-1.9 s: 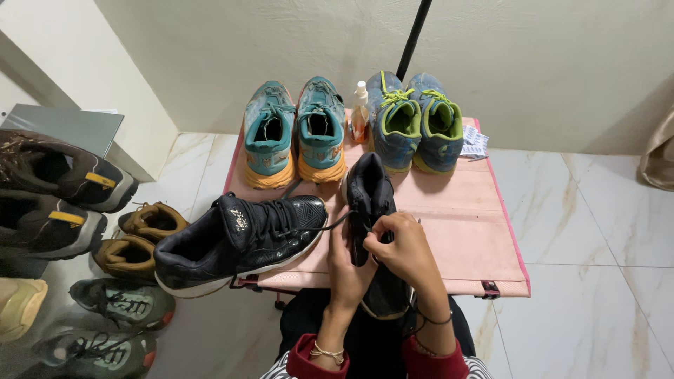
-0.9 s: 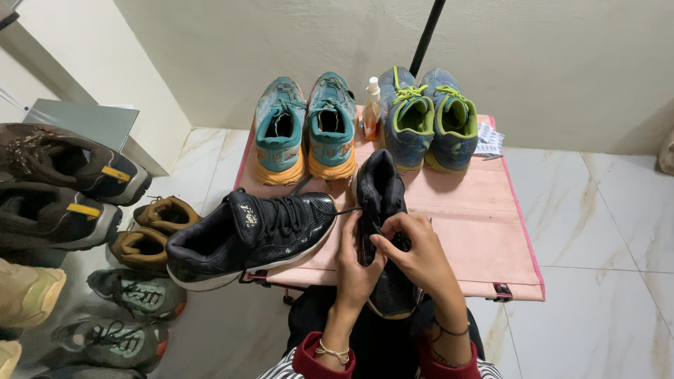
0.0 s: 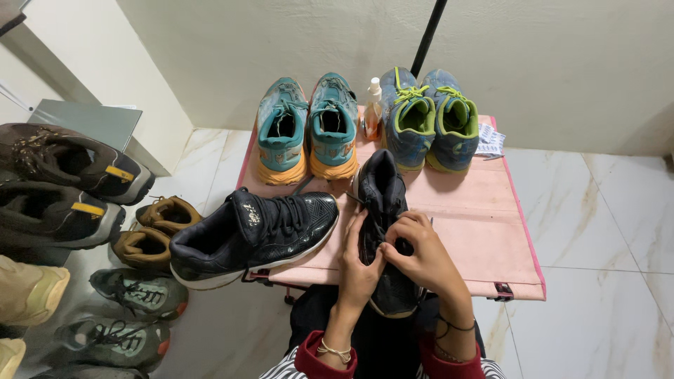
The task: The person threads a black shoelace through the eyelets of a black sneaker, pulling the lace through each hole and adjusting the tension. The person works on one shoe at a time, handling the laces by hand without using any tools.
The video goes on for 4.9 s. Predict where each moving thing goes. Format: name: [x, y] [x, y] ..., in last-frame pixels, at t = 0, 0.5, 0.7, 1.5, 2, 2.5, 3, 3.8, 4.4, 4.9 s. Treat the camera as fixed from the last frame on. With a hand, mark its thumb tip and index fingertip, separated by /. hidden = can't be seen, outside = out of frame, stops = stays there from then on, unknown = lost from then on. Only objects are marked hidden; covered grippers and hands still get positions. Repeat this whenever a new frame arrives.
black shoelace: [381, 237] [378, 233] [383, 239] [382, 235] [404, 240] [394, 237] [416, 214] [377, 223] [380, 222] [383, 220]
left hand: [383, 247]/[365, 210] [375, 244]/[367, 209] [375, 243]/[366, 210] [374, 244]/[366, 208] [373, 241]/[366, 209] [375, 245]/[377, 227] [381, 252]/[394, 241] [319, 225]/[321, 201] [360, 207]/[353, 215] [357, 199]/[347, 222]
right hand: [381, 245]/[389, 248] [378, 236]/[385, 240] [381, 249]/[392, 252] [378, 240]/[382, 242] [417, 220]/[420, 228] [396, 236]/[406, 239] [489, 216]/[489, 184] [398, 220]/[406, 231] [400, 221]/[402, 220] [399, 224]/[403, 224]

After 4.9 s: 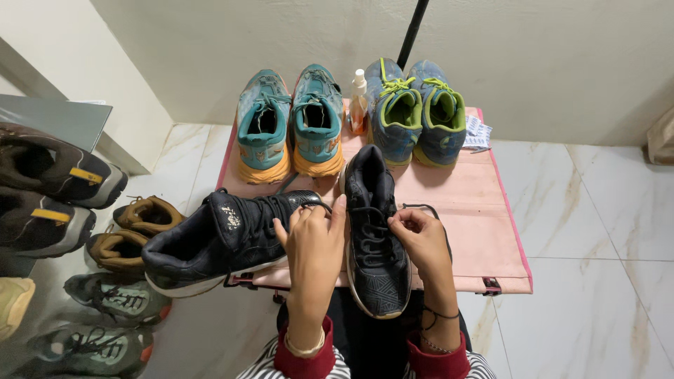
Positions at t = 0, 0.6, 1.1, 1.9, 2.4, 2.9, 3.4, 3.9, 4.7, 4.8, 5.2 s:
left hand: [343, 200]/[333, 223] [328, 210]/[291, 188] [381, 238]/[377, 230] [381, 234]/[382, 221] [393, 230]/[387, 232] [390, 227]/[387, 231] [386, 226]/[381, 239] [387, 227]/[386, 233] [378, 227]/[372, 231] stops
right hand: [388, 222]/[391, 223] [390, 224]/[395, 199] [383, 223]/[386, 210] [390, 229]/[393, 225] [402, 197]/[402, 200] [391, 197]/[393, 191] [401, 196]/[400, 192] [379, 206]/[390, 191] [380, 206]/[393, 187] [381, 206]/[393, 189] [384, 205]/[394, 194]

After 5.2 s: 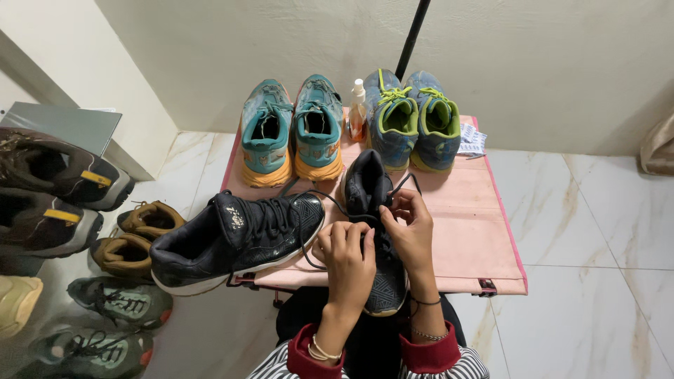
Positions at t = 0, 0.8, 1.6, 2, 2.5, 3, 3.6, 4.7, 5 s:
left hand: [372, 231]/[367, 234] [368, 244]/[359, 247] [372, 242]/[358, 243] [385, 241]/[375, 241] [371, 232]/[375, 240] [379, 243]/[373, 225] [363, 246]/[363, 249] [366, 241]/[357, 248] [373, 237]/[362, 241]

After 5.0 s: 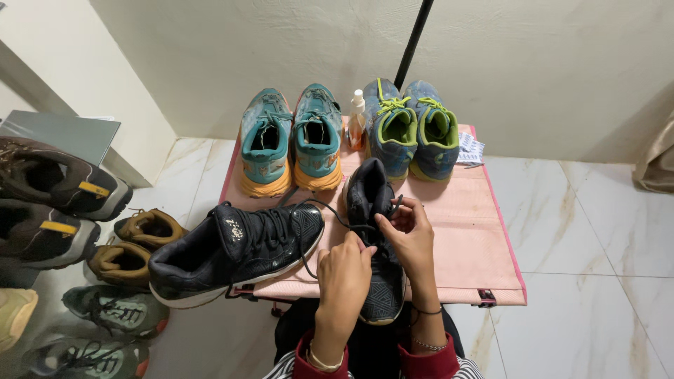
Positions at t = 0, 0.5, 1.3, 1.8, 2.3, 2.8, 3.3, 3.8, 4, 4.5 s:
left hand: [374, 248]/[363, 252] [352, 256]/[352, 258] [362, 251]/[368, 254] [373, 251]/[368, 253] [368, 258]/[371, 257] [366, 263]/[368, 254] [370, 265]/[373, 270] [374, 245]/[367, 244] [374, 249]/[368, 250] [361, 244]/[353, 254]

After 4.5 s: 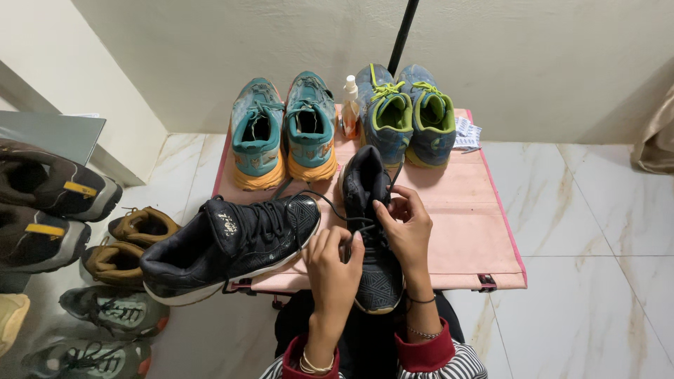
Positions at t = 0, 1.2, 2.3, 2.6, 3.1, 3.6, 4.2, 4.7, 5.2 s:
black shoelace: [364, 227] [366, 229] [366, 227] [366, 227] [367, 227] [365, 226] [360, 225] [372, 211] [396, 222]
left hand: [358, 235]/[351, 246] [351, 234]/[349, 253] [358, 245]/[353, 245] [359, 246]/[354, 241] [358, 246]/[355, 240] [363, 246]/[354, 246] [321, 236]/[315, 217] [361, 240]/[351, 223] [349, 244]/[346, 240]
right hand: [377, 203]/[389, 190] [377, 203]/[390, 195] [376, 203]/[390, 196] [375, 201]/[390, 210] [379, 219]/[382, 213] [374, 215]/[380, 213] [386, 207]/[390, 214] [404, 211]/[403, 211] [483, 212]/[485, 213]

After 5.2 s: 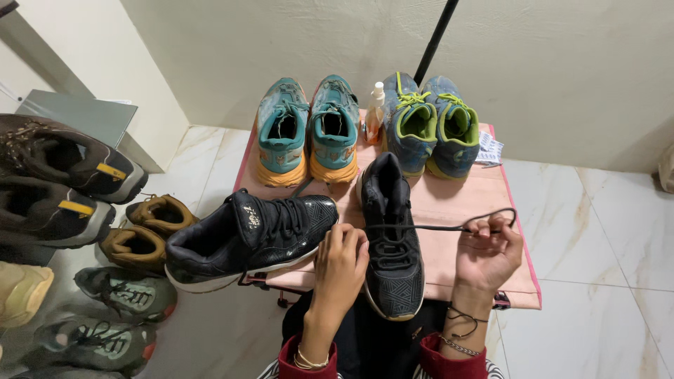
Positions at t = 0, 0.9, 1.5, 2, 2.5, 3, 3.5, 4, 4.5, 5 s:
black shoelace: [413, 228] [377, 235] [379, 232] [381, 235] [379, 238] [380, 239] [378, 241] [379, 240] [380, 239] [394, 240]
left hand: [366, 246]/[363, 242] [297, 223]/[298, 217] [338, 207]/[313, 190] [374, 242]/[371, 222] [373, 248]/[369, 226] [373, 246]/[369, 226] [369, 251]/[371, 225] [378, 253]/[368, 225] stops
right hand: [503, 226]/[505, 227] [432, 215]/[435, 220] [384, 242]/[392, 235] [380, 238]/[386, 239] [376, 243]/[382, 237] [378, 252]/[383, 242] [374, 252]/[379, 246] [377, 248]/[384, 253] [378, 244]/[385, 246] [409, 241]/[408, 242]

